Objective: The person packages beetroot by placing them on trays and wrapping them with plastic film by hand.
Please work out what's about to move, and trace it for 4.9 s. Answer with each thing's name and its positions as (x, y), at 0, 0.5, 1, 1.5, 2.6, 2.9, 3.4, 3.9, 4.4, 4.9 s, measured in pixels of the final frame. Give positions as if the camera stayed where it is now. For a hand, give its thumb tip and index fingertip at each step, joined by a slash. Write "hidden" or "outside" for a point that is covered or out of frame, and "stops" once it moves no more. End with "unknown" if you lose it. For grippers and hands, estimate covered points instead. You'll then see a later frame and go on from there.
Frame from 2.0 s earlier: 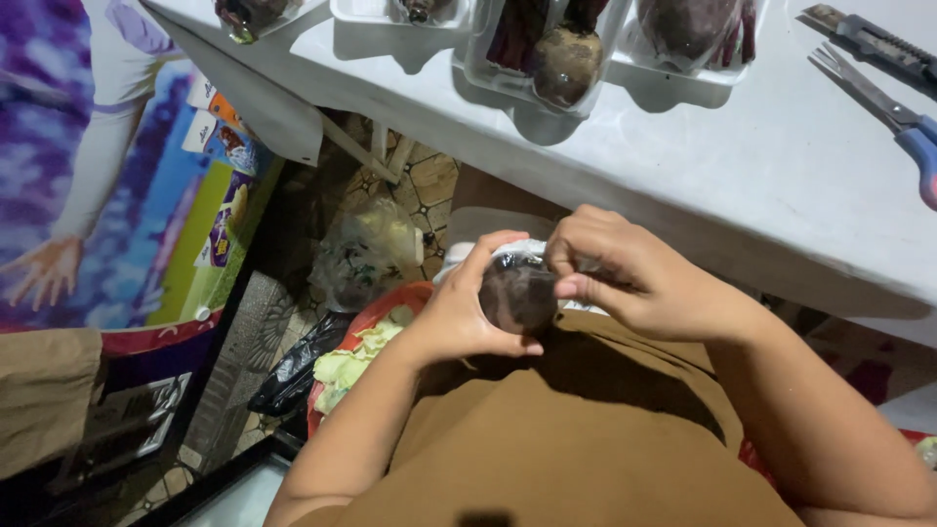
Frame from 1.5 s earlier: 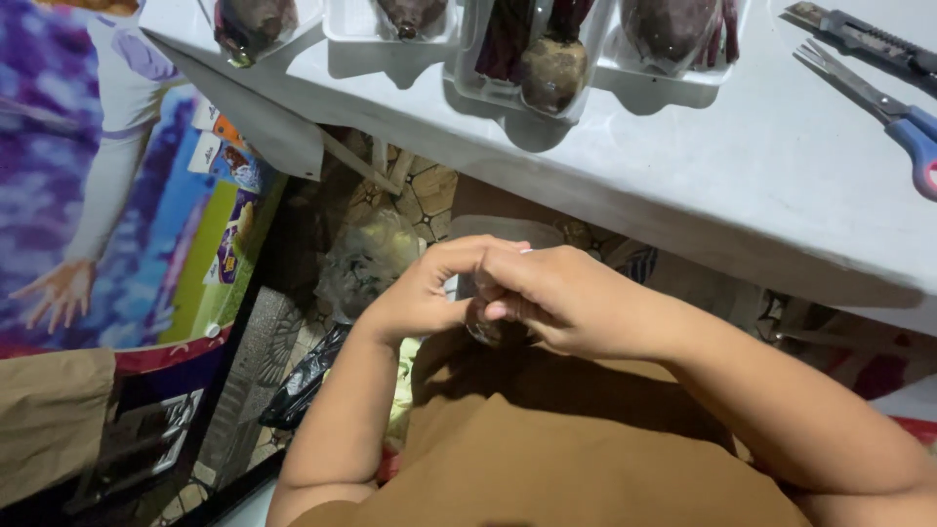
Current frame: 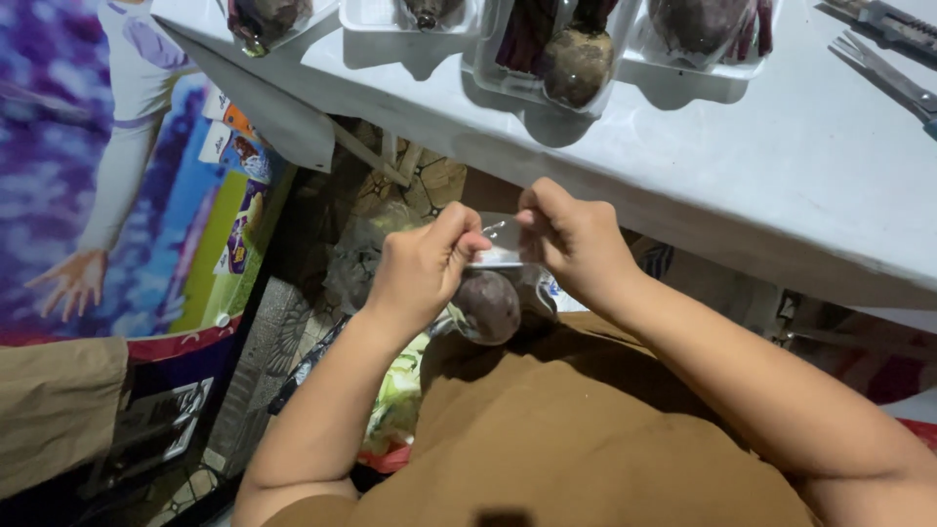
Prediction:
film-wrapped white tray with an elongated and a round beetroot: (501, 297) (490, 292) (491, 297) (492, 295) (503, 301) (515, 293) (524, 286) (705, 272) (885, 26) outside
left hand: (485, 237)/(478, 240) (450, 211)/(452, 219) (444, 233)/(449, 234) (455, 212)/(458, 225) (426, 277)/(486, 261) (454, 280)/(499, 257) (453, 224)/(517, 230) (644, 156)/(703, 193) (729, 143)/(746, 145) (703, 131)/(713, 149)
right hand: (519, 216)/(520, 221) (467, 196)/(469, 192) (469, 210)/(455, 206) (472, 219)/(477, 229) (502, 263)/(503, 270) (707, 168)/(690, 157) (761, 150)/(747, 122) (868, 193)/(771, 203) outside outside

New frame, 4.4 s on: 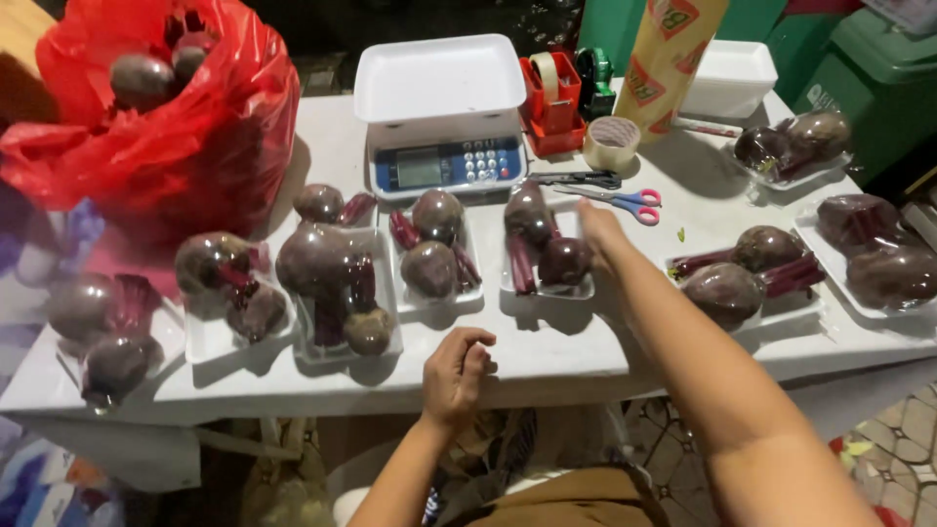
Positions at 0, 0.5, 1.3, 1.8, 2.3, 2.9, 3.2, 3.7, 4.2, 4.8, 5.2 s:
film-wrapped white tray with two large beetroots: (876, 252) (876, 252) (876, 252) (872, 258) (889, 264) (547, 393) (413, 476) (395, 513) (384, 515) stops
left hand: (475, 345)/(490, 339) (458, 343)/(478, 347) (458, 345)/(472, 352) (459, 343)/(472, 350) (466, 343)/(477, 353) (478, 430)/(477, 342) (393, 490)/(358, 421) outside/(355, 467) outside/(360, 467) outside/(365, 469) outside/(359, 477)
right hand: (569, 197)/(579, 221) (569, 197)/(579, 163) (883, 254)/(929, 217) outside/(928, 269) (936, 244)/(925, 261) (600, 368)/(580, 344) (456, 473)/(447, 433) (426, 448)/(411, 450) (419, 470)/(424, 465) (385, 502)/(402, 470) (369, 442)/(387, 452)

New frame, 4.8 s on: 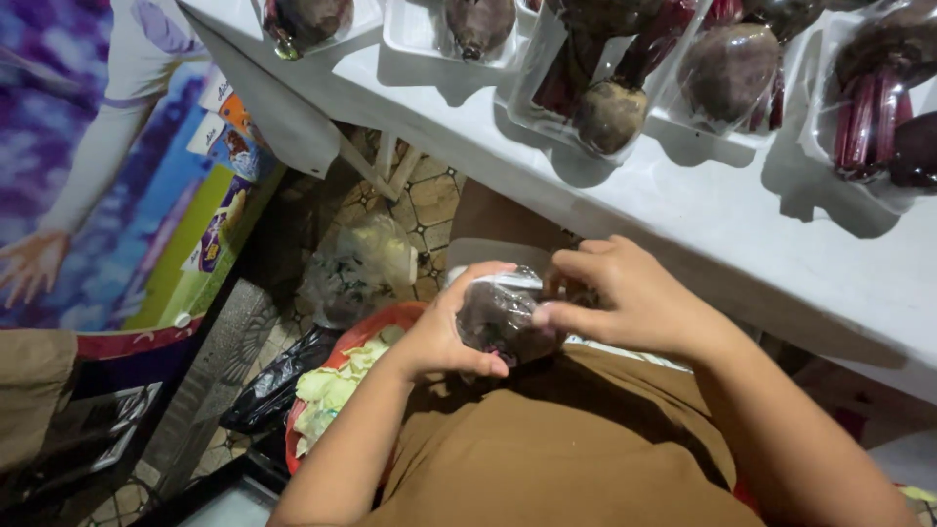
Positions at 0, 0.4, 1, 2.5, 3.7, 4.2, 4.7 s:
film-wrapped white tray with two large beetroots: (505, 316) (509, 321) (497, 322) (489, 322) (460, 254) (523, 318) (512, 313)
left hand: (507, 385)/(511, 269) (499, 371)/(496, 270) (498, 265)/(483, 265) (484, 253)/(493, 256) (385, 253)/(443, 221) (447, 338)/(500, 280) (475, 280)/(497, 290)
right hand: (537, 317)/(558, 295) (549, 252)/(561, 272) (544, 257)/(542, 272) (513, 282)/(511, 286) (564, 248)/(512, 271) (541, 247)/(524, 265) (540, 267)/(532, 260)

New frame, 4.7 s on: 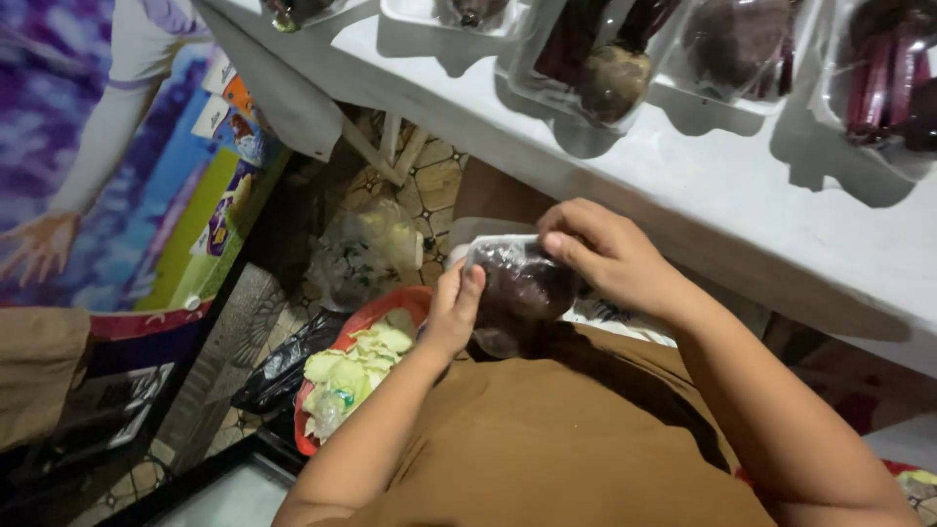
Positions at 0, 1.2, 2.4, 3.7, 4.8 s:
film-wrapped white tray with two large beetroots: (515, 290) (525, 303) (522, 304) (491, 302) (501, 298)
left hand: (477, 257)/(501, 267) (533, 273)/(537, 253) (504, 240)/(507, 263) (467, 245)/(466, 255) (475, 275)/(474, 268)
right hand: (543, 241)/(535, 235) (522, 238)/(524, 243) (545, 226)/(547, 237) (512, 259)/(505, 259) (525, 281)/(524, 285)

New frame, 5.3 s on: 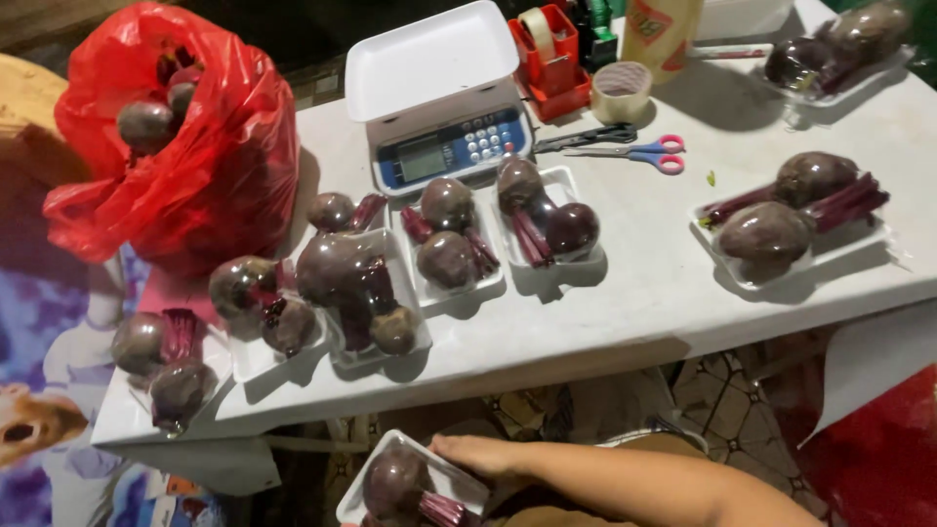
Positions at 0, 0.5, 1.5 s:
film-wrapped white tray with two large beetroots: (410, 490) (522, 418) outside
right hand: (433, 447)/(425, 463) (613, 432)/(555, 400) outside

